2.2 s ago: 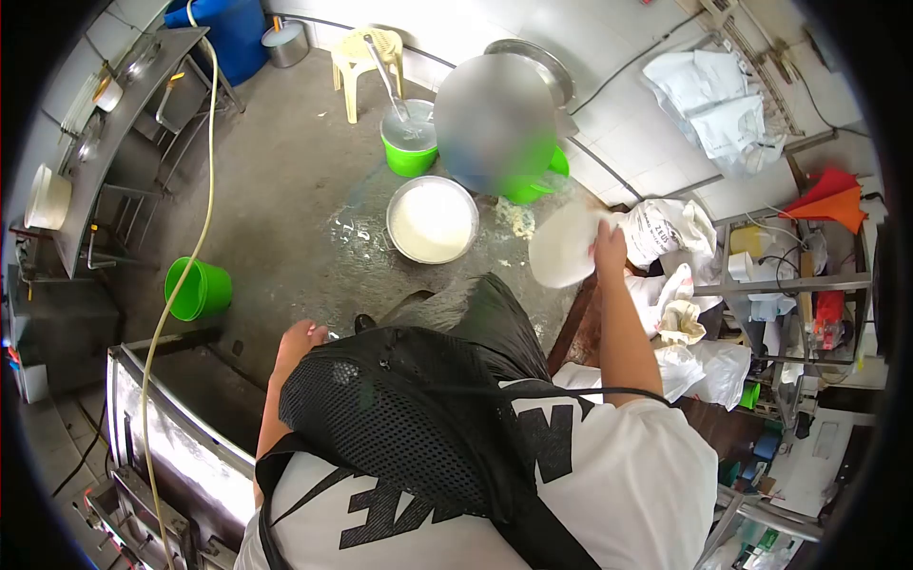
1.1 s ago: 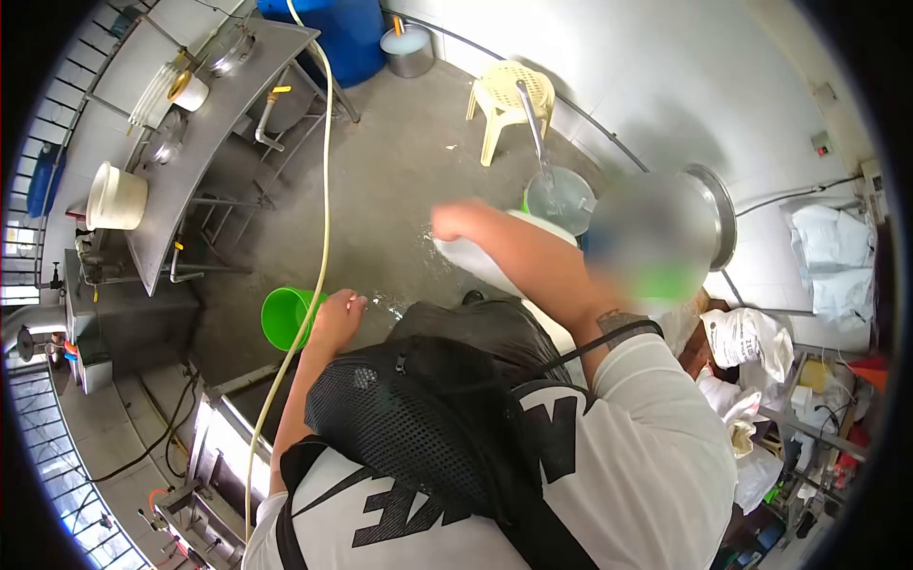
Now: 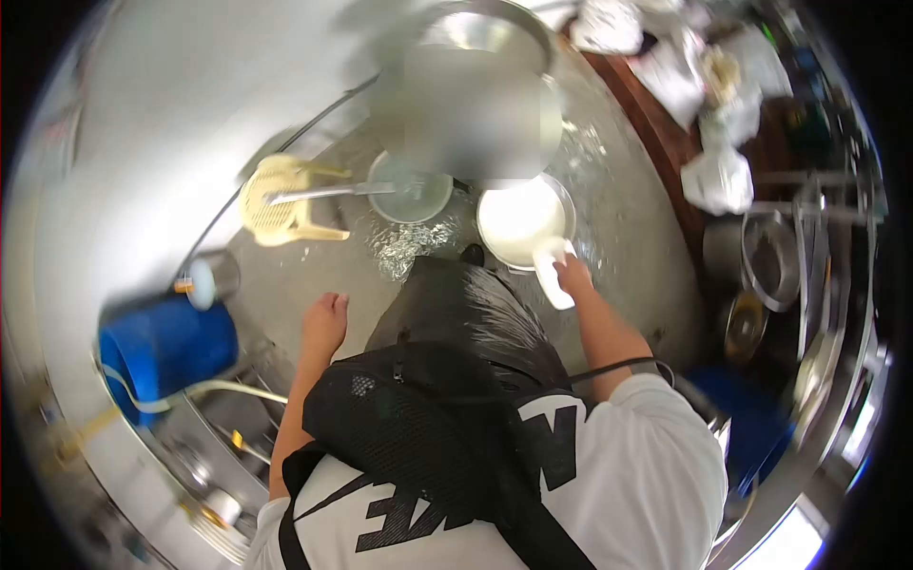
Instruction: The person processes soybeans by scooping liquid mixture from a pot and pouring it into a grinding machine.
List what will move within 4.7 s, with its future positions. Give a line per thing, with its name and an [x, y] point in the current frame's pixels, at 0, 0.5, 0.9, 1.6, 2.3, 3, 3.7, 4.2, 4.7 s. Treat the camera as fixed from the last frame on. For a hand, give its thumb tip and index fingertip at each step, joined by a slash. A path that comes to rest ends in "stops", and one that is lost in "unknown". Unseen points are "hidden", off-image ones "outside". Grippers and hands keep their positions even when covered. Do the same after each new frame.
white plastic scoop jug: [553, 271] [533, 214] [529, 218] [524, 218] [520, 222] [535, 222] [560, 228] [575, 244] [575, 246]
left hand: [341, 299]/[337, 298] [423, 187]/[414, 183] [418, 191]/[413, 191] [478, 71]/[479, 76] [431, 56]/[435, 56] [402, 80]/[405, 80] outside unknown
right hand: [555, 263]/[565, 254] [522, 216]/[530, 215] [510, 218]/[516, 216] [508, 219]/[512, 217] [519, 236]/[528, 232] [527, 235]/[536, 242] [560, 242]/[566, 248] [569, 257]/[574, 265] [569, 260]/[574, 265]

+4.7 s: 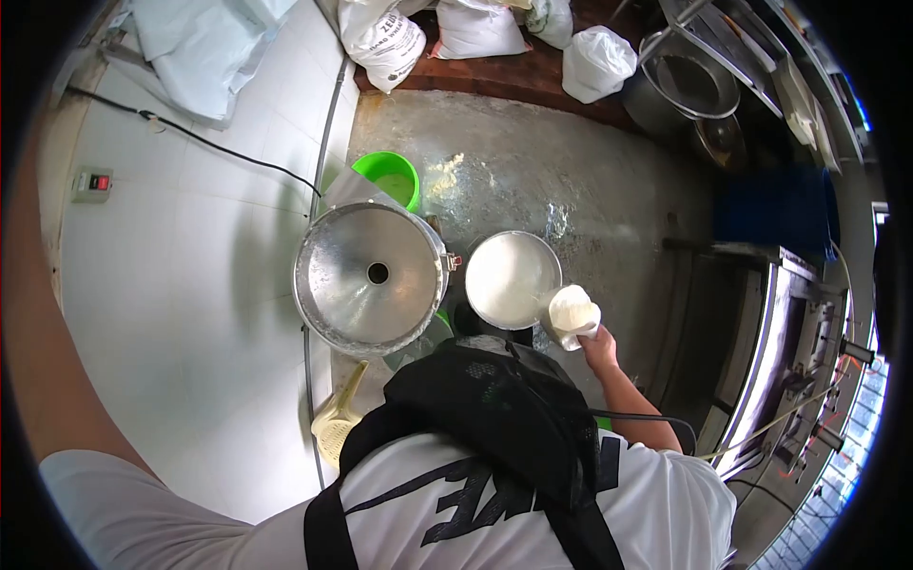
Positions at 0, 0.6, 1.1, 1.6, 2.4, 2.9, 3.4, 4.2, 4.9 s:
white plastic scoop jug: [572, 315] [564, 304] [561, 303] [493, 343] [456, 348] [455, 346] [458, 343] [464, 334] [467, 329]
right hand: [578, 334]/[583, 326] [574, 320]/[578, 315] [585, 318]/[589, 308] [521, 334]/[521, 311] [435, 335]/[421, 293] [433, 336]/[419, 290] [426, 335]/[411, 286] [427, 328]/[411, 281] [427, 327]/[413, 282]

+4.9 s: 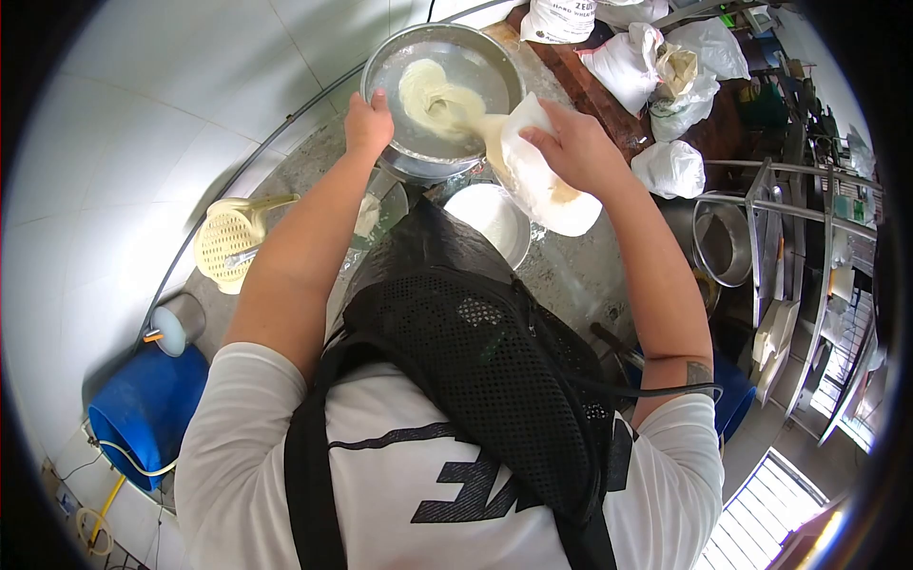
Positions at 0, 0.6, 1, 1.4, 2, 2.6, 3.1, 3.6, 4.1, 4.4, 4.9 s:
white plastic scoop jug: [545, 167] [540, 167] [540, 166] [540, 166] [536, 163] [526, 165] [527, 159] [535, 149] [534, 150] [545, 144] [558, 173]
right hand: [529, 132]/[542, 102] [520, 132]/[535, 102] [516, 128]/[530, 112] [512, 128]/[528, 104] [506, 123]/[523, 107] [490, 119]/[512, 109] [486, 110]/[509, 101] [488, 108]/[507, 95] [487, 112]/[504, 105] [485, 109]/[500, 101] [575, 153]/[592, 147]

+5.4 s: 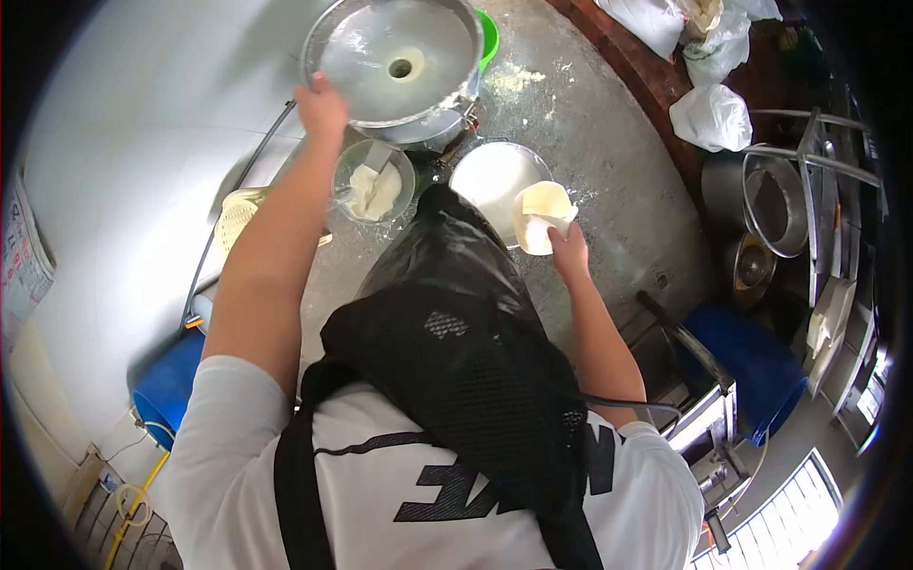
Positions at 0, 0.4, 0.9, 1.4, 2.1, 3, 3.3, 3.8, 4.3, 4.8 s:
white plastic scoop jug: [544, 218] [515, 197] [508, 191] [496, 187] [508, 196] [496, 110] [454, 91] [456, 106] [449, 111] [430, 100]
left hand: [319, 73]/[303, 88] [316, 72]/[300, 85] [315, 76]/[313, 78] [324, 75]/[324, 78] [323, 78]/[316, 79] [316, 78]/[318, 80] [312, 76]/[305, 80] [314, 77]/[302, 77] stops
right hand: [551, 228]/[558, 227] [511, 205]/[522, 203] [488, 186]/[497, 183] [489, 182]/[497, 183] [505, 215]/[514, 218] [542, 120]/[551, 100] [473, 59]/[486, 27] [456, 71]/[469, 36] [442, 76]/[460, 44] [419, 68]/[444, 38]

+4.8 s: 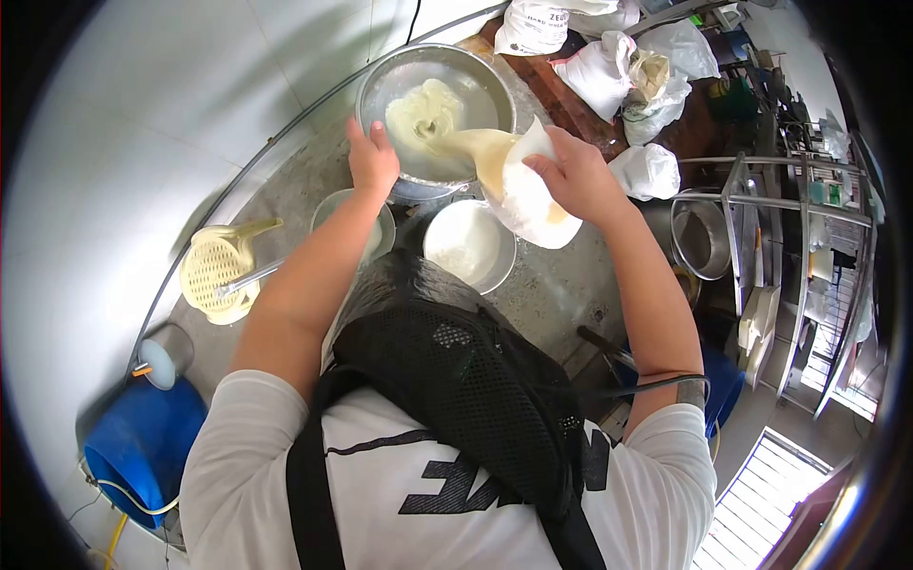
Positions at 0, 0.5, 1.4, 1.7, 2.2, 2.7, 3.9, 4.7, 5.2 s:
white plastic scoop jug: [531, 184] [525, 184] [528, 187] [532, 186] [541, 184] [530, 183] [525, 162] [516, 165] [521, 176]
left hand: [380, 124]/[355, 114] [379, 123]/[354, 116] [382, 124]/[353, 117] [381, 126]/[353, 119] [382, 143]/[374, 148] [312, 254]/[297, 255] [264, 259]/[267, 250] [276, 275]/[271, 254] [335, 335]/[328, 334]
right hand: [533, 159]/[543, 138] [527, 159]/[535, 143] [522, 158]/[536, 147] [520, 153]/[534, 143] [522, 146]/[531, 134] [524, 147]/[532, 133] [553, 125]/[558, 112] [539, 125]/[542, 108] [518, 137]/[531, 126]

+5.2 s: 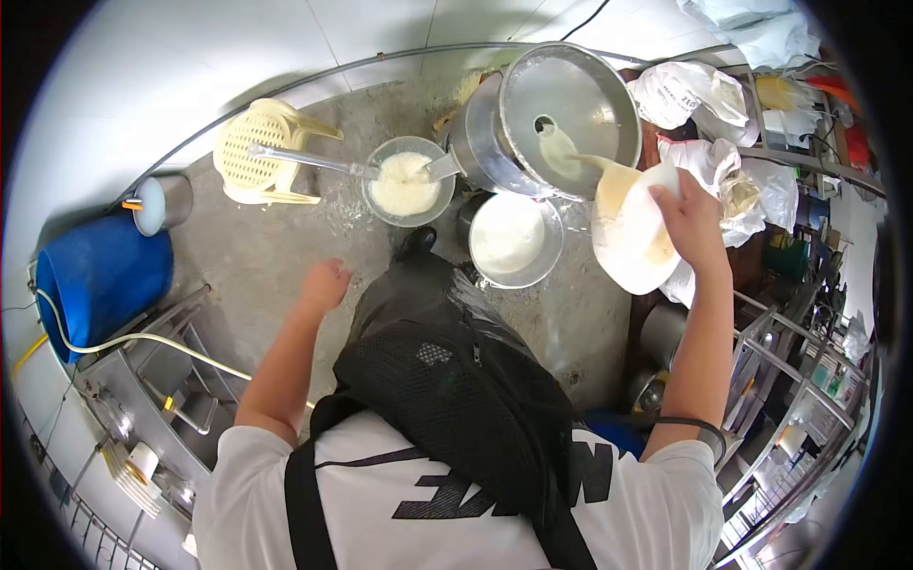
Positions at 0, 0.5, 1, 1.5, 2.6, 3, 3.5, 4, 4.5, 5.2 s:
white plastic scoop jug: [636, 224] [650, 240] [643, 238] [639, 233] [639, 235] [637, 234] stops
left hand: [349, 271]/[340, 266] [416, 256]/[405, 240] [535, 228]/[553, 181] [535, 225]/[549, 184] stops
right hand: [657, 189]/[667, 186] [653, 197]/[665, 193] [644, 193]/[658, 187] [642, 185]/[653, 175] [633, 184]/[648, 178] [632, 184]/[645, 178] [632, 181]/[649, 175] [625, 179]/[644, 175] [623, 180]/[642, 174] [622, 174]/[639, 166]

